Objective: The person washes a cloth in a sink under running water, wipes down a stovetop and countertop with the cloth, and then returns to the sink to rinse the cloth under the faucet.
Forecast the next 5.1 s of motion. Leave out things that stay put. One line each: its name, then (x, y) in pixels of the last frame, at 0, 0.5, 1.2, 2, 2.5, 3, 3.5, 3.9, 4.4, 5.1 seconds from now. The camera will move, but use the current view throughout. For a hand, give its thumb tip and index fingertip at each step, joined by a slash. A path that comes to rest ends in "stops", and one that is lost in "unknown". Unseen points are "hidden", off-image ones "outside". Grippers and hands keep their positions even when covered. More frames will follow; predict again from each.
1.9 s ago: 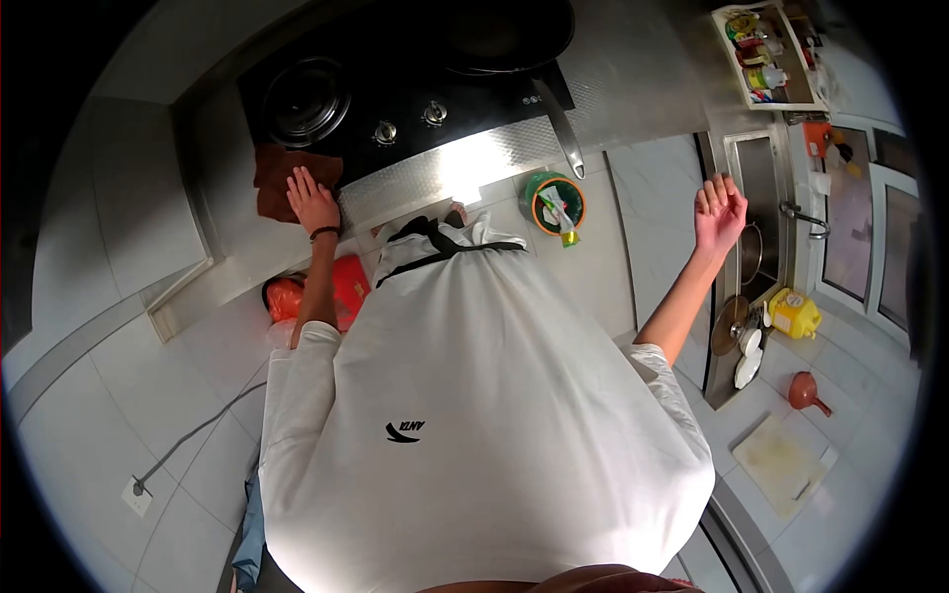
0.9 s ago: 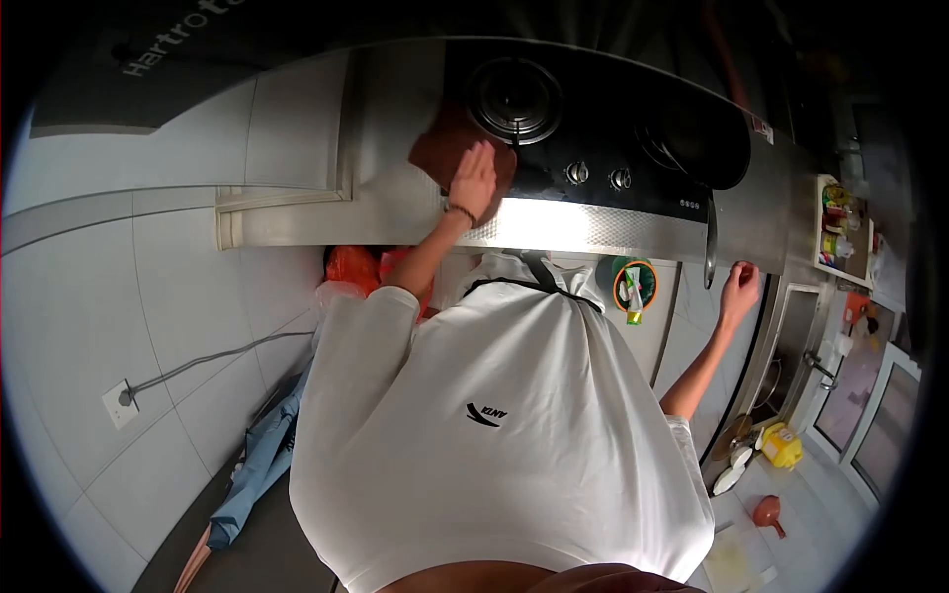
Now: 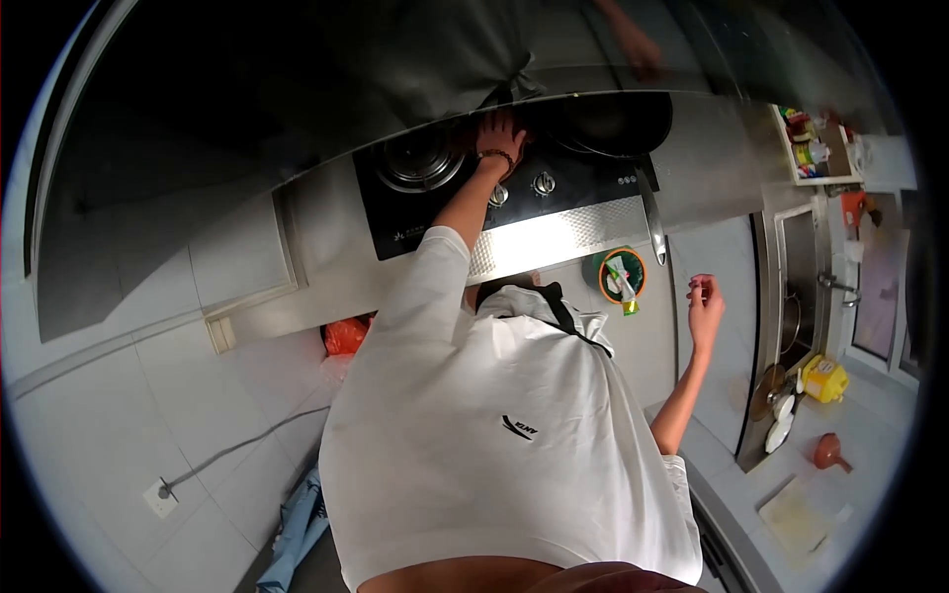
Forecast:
brown cloth: (486, 136) hidden hidden (558, 166) (628, 165) (633, 145) (638, 127) (631, 135) (638, 138) (619, 63)
black wok with steel handle: (608, 122) (608, 122) (608, 122) (652, 123) (776, 163) (792, 202) (789, 190) (793, 183) (791, 186) (786, 199)
left hand: (523, 133)/(508, 110) (472, 76)/(440, 66) (529, 115)/(531, 99) (583, 207)/(584, 187) (645, 184)/(650, 165) unknown
right hand: (698, 281)/(694, 282) (692, 315)/(688, 315) (685, 261)/(694, 257) (671, 239)/(674, 236) (747, 271)/(749, 269) (752, 279)/(755, 278) (757, 282)/(760, 278) (761, 273)/(764, 269) (760, 274)/(762, 268) (750, 277)/(753, 269)

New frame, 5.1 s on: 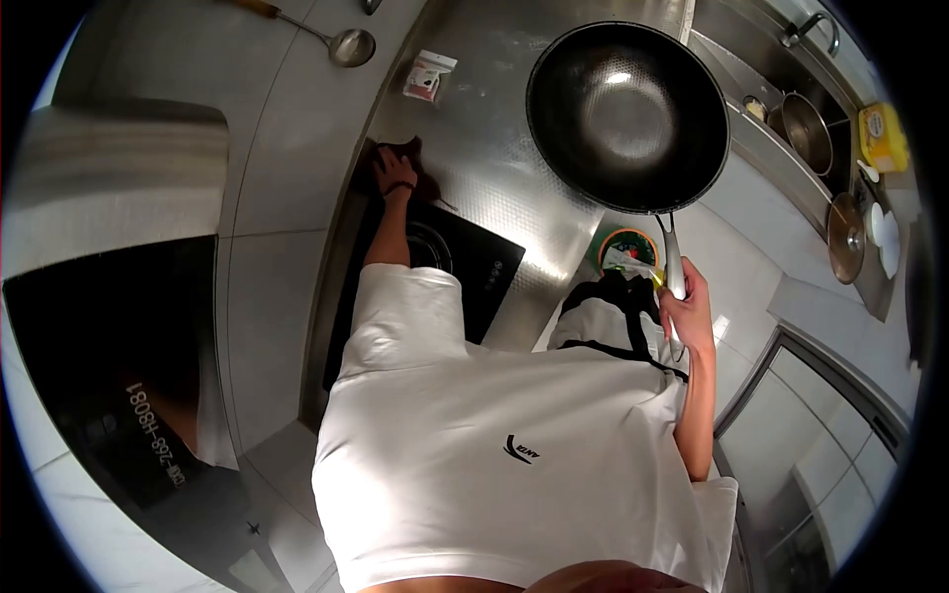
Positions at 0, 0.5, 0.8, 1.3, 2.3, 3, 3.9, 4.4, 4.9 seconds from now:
brown cloth: (397, 166) (404, 150) (403, 166) (399, 154) (397, 165) (410, 161) (408, 159) (417, 144) (451, 172)
left hand: (406, 159)/(387, 151) (417, 140)/(403, 125) (423, 169)/(412, 152) (414, 149)/(400, 134) (405, 164)/(385, 158) (424, 154)/(397, 146) (421, 151)/(392, 146) (444, 127)/(408, 124) (498, 175)/(480, 152)

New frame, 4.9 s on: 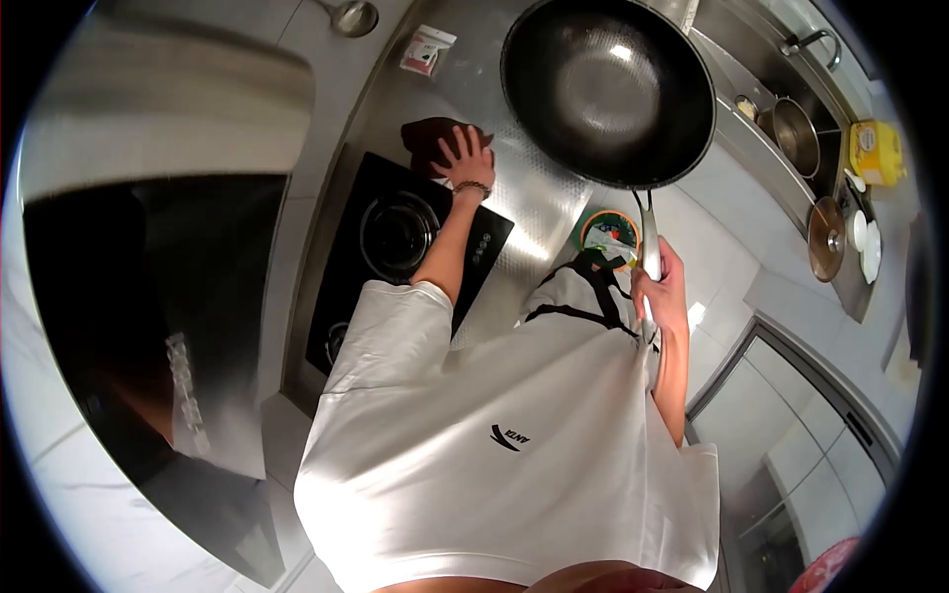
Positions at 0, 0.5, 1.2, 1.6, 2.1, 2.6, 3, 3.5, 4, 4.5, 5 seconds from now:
brown cloth: (442, 145) (518, 196) (619, 254) (557, 244) (516, 259) (496, 297) (497, 290) (511, 284) (510, 284) (514, 282) (530, 274)
black wok with steel handle: (608, 92) (585, 105) (675, 147) (610, 146) (399, 233) (381, 234) stops
left hand: (487, 151)/(470, 128) (555, 217)/(548, 196) (589, 237)/(596, 253) (532, 246)/(551, 231) (501, 271)/(506, 254) (482, 295)/(486, 284) (485, 288)/(486, 282) (491, 292)/(495, 271) (489, 294)/(497, 273) (493, 287)/(500, 265) (507, 283)/(520, 264)
right hand: (639, 277)/(635, 246) (640, 278)/(640, 264) (688, 315)/(692, 303) (669, 313)/(667, 297) (517, 309)/(506, 301) (480, 297)/(471, 293) (469, 272)/(474, 280) (505, 193)/(501, 187) (503, 190)/(504, 192) (542, 214)/(547, 212) (616, 248)/(615, 246)

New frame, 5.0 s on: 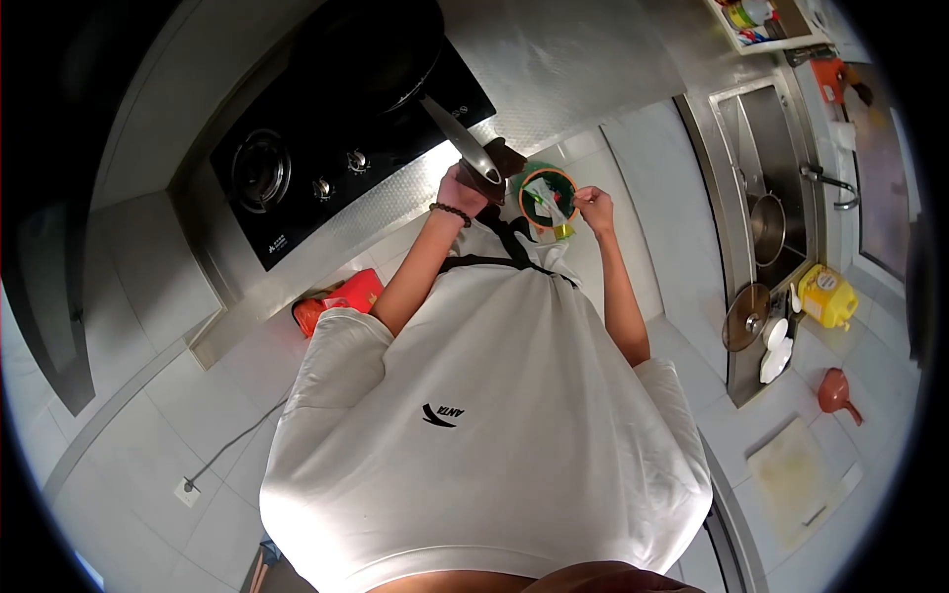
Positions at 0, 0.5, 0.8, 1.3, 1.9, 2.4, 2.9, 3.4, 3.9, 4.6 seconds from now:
brown cloth: (491, 168) (503, 181) (507, 194) (510, 197) (494, 142) (573, 150) (574, 152) (576, 101) (606, 47) (630, 59)
left hand: (463, 164)/(486, 153) (480, 174)/(507, 161) (488, 185)/(517, 172) (491, 189)/(519, 178) (507, 140)/(496, 137) (535, 135)/(555, 132) (547, 131)/(574, 128) (577, 94)/(569, 87) (624, 57)/(615, 42) (645, 66)/(633, 50)
right hand: (576, 198)/(576, 196) (590, 206)/(587, 205) (590, 213)/(589, 212) (594, 229)/(599, 233) (614, 276)/(611, 279) (629, 272)/(621, 274) (633, 198)/(624, 198) (645, 201)/(638, 201) (677, 224)/(671, 224) (695, 238)/(689, 239)

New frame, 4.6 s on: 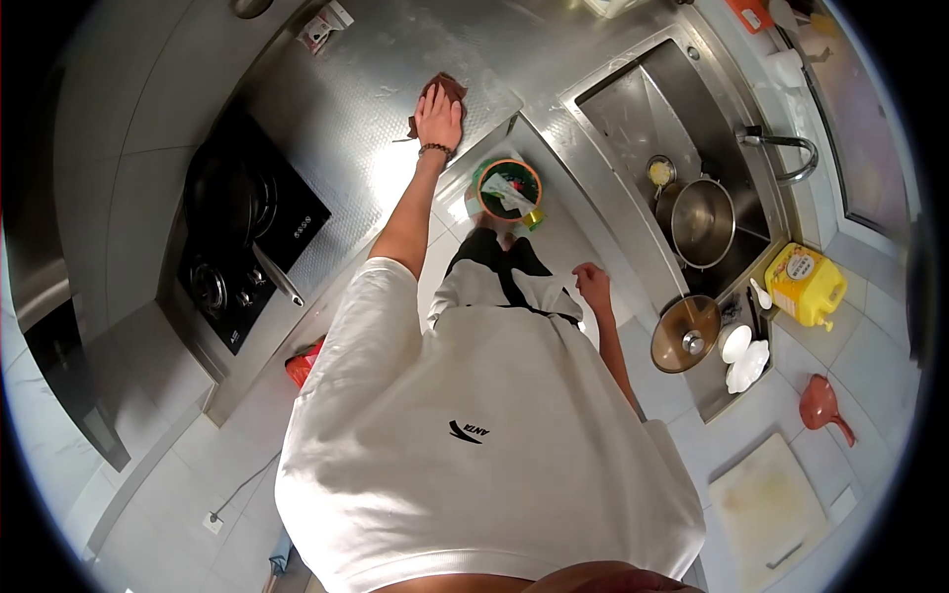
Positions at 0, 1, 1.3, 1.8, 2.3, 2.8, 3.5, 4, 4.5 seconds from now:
brown cloth: (440, 104) (499, 135) (491, 123) (371, 145) (315, 71) (390, 53) (270, 95) (368, 14) outside
small red and white plastic packet: (325, 27) (325, 27) (325, 27) (325, 27) (325, 27) outside outside outside outside
left hand: (456, 104)/(445, 89) (512, 145)/(515, 134) (463, 120)/(480, 125) (394, 149)/(389, 134) (337, 61)/(318, 51) (408, 74)/(409, 50) (282, 80)/(265, 82) (401, 33)/(399, 12) (365, 3)/outside
right hand: (581, 269)/(574, 271) (571, 274)/(563, 277) (572, 271)/(566, 274) (548, 205)/(541, 209) (557, 192)/(551, 195) (546, 195)/(542, 197) (549, 197)/(545, 199) (550, 209)/(546, 212) (548, 195)/(544, 196)

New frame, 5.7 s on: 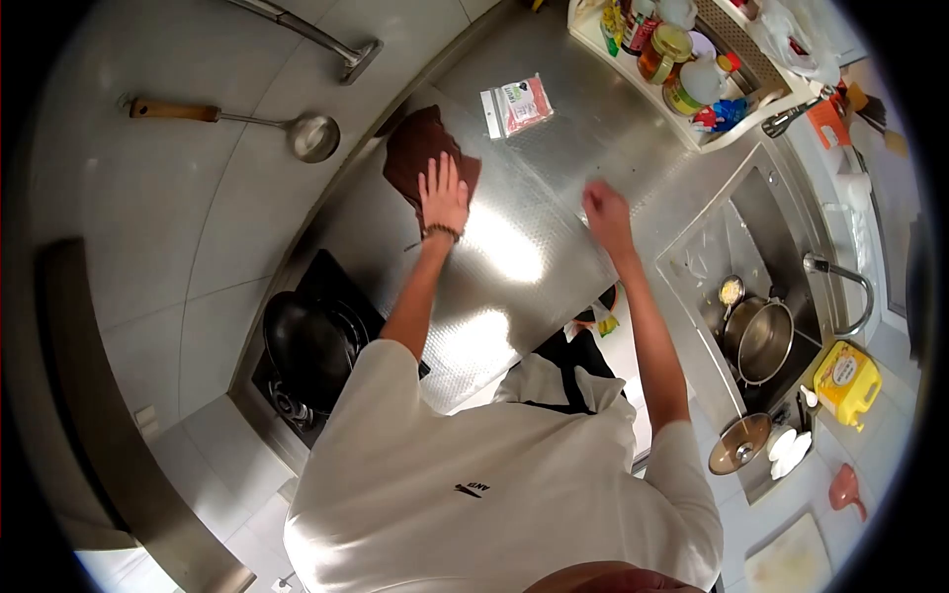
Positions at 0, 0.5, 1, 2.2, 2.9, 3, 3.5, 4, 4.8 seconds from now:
brown cloth: (430, 163) (473, 235) (476, 233) (480, 237) (484, 228) (495, 212) (530, 108) (615, 190) (570, 155)
small red and white plastic packet: (516, 105) (463, 103) (453, 108) stops
left hand: (462, 183)/(449, 158) (514, 268)/(504, 240) (519, 266)/(510, 238) (519, 267)/(512, 240) (521, 232)/(495, 205) (543, 216)/(517, 185) (557, 105)/(552, 79) (629, 230)/(647, 209) (593, 176)/(592, 147)
right hand: (588, 196)/(590, 194) (482, 138)/(487, 124) (543, 58)/(546, 51) (620, 321)/(624, 319) (635, 335)/(636, 336) (638, 341)/(638, 343) (649, 368)/(648, 370) (638, 360)/(636, 363) (650, 359)/(648, 360)

